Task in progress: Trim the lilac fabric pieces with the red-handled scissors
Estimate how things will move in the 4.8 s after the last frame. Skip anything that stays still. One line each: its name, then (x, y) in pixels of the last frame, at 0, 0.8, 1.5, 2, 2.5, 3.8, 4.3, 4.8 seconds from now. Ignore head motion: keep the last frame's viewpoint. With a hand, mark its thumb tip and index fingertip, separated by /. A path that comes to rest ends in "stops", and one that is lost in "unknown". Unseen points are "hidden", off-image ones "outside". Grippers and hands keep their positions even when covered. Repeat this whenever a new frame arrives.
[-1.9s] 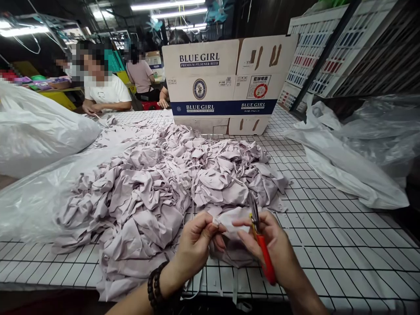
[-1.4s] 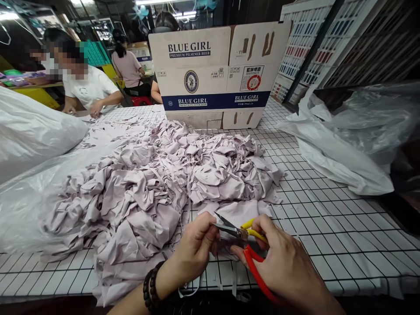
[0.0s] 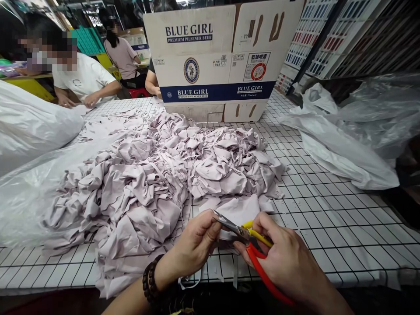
red and yellow handled scissors: (250, 241) (266, 237) (259, 208) hidden hidden (205, 201) (216, 193) (210, 209)
lilac fabric piece: (236, 214) (238, 218) (211, 237) (84, 61) hidden hidden hidden hidden
left hand: (220, 223)/(219, 241) (220, 224)/(226, 236) (213, 266)/(211, 264) (95, 51)/(94, 58) (164, 152)/(168, 155) (184, 188)/(190, 190) (186, 177)/(193, 184) (191, 209)/(197, 212)
right hand: (241, 243)/(262, 242) (248, 235)/(270, 236) (231, 215)/(240, 208) unknown

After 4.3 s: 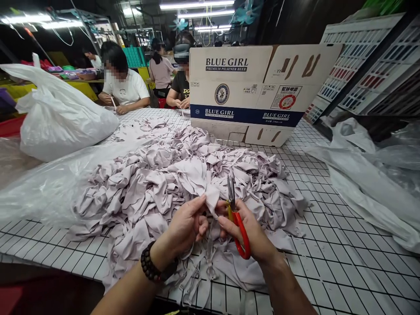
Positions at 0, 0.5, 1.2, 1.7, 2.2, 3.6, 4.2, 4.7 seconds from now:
red and yellow handled scissors: (236, 219) (227, 233) (213, 221) (233, 225) (239, 240) (235, 251) (236, 252) (229, 225)
lilac fabric piece: (199, 182) (195, 187) (193, 195) (193, 192) (190, 189) (189, 190) (190, 190) (195, 193)
left hand: (207, 196)/(213, 204) (206, 228)/(211, 233) (211, 239)/(216, 244) (201, 230)/(208, 237) (206, 226)/(210, 240) (206, 232)/(207, 245) (207, 232)/(212, 246) (218, 235)/(223, 249)
right hand: (218, 216)/(223, 206) (226, 232)/(231, 226) (199, 218)/(216, 212) (210, 221)/(222, 223) (228, 247)/(247, 237) (222, 252)/(241, 246) (222, 253)/(248, 250) (218, 214)/(224, 228)

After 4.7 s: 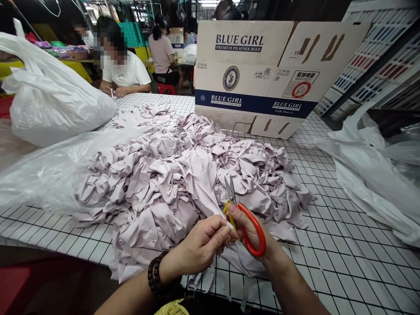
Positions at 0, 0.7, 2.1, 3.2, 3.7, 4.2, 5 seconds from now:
red and yellow handled scissors: (240, 217) (252, 245) (247, 221) (283, 216) (346, 209) (306, 213) (256, 218)
lilac fabric piece: (203, 184) (201, 183) (209, 187) (238, 203) (265, 216) (269, 208) (251, 240)
left hand: (231, 228)/(233, 241) (225, 229)/(227, 240) (240, 251)/(247, 254) (217, 199)/(211, 196) (217, 198)/(215, 193) (238, 253)/(222, 273) (246, 216)/(250, 234)
right hand: (229, 206)/(233, 220) (250, 246)/(262, 243) (233, 215)/(240, 223) (261, 211)/(272, 208) (309, 209)/(309, 202) unknown

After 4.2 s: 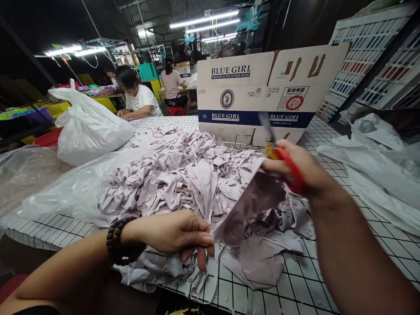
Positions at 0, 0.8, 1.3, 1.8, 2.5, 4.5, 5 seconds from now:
red and yellow handled scissors: (290, 212) (247, 220) (267, 242) (256, 244) (251, 244) hidden (247, 204)
lilac fabric piece: (248, 206) (238, 237) (241, 238) (236, 241) (229, 240) hidden hidden
left hand: (219, 242)/(208, 262) (228, 213)/(235, 230) (228, 217)/(236, 229) (226, 224)/(226, 239) (224, 222)/(224, 239) unknown

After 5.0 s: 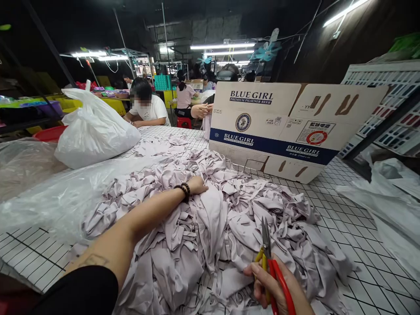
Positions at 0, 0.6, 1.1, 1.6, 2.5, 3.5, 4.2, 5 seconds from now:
red and yellow handled scissors: (270, 262) (260, 264) (257, 314) (254, 281) (270, 300) (257, 300) (258, 301) (266, 263)
lilac fabric piece: (213, 210) (218, 216) (222, 229) (220, 225) (217, 217) (218, 220) (218, 221) (230, 229)
left hand: (209, 185)/(207, 181) outside (254, 287)/(255, 302) (233, 271)/(234, 276) (230, 258)/(234, 277) (232, 265)/(233, 288) (230, 266)/(231, 291) (211, 206)/(209, 198)
right hand: (254, 260)/(256, 271) (237, 261)/(238, 262) (236, 303)/(254, 303) (236, 272)/(252, 263) (247, 296)/(267, 287) (241, 297)/(263, 291) (244, 295)/(270, 299) (244, 256)/(260, 256)

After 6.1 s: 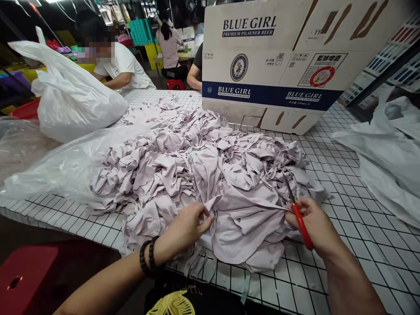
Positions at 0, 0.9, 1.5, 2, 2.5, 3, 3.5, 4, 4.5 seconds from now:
red and yellow handled scissors: (297, 214) (296, 150) (258, 225) (283, 225) (265, 239) (262, 239) (261, 242) (259, 245) (257, 243)
lilac fabric piece: (244, 223) (276, 216) (243, 222) (245, 224) (235, 221) (231, 219) (227, 221) stops
left hand: (214, 221)/(208, 223) (268, 269)/(260, 274) (240, 218)/(244, 228) (238, 209)/(242, 226) (239, 221)/(239, 236) (238, 222)/(240, 238) (235, 223)/(237, 240) (232, 222)/(235, 239) (230, 221)/(233, 239)
right hand: (285, 214)/(292, 208) (278, 157)/(284, 145) (241, 224)/(255, 214) (255, 220)/(271, 217) (257, 241)/(271, 231) (251, 242)/(269, 236) (250, 248)/(269, 242) (245, 245)/(267, 245) (245, 241)/(265, 243)

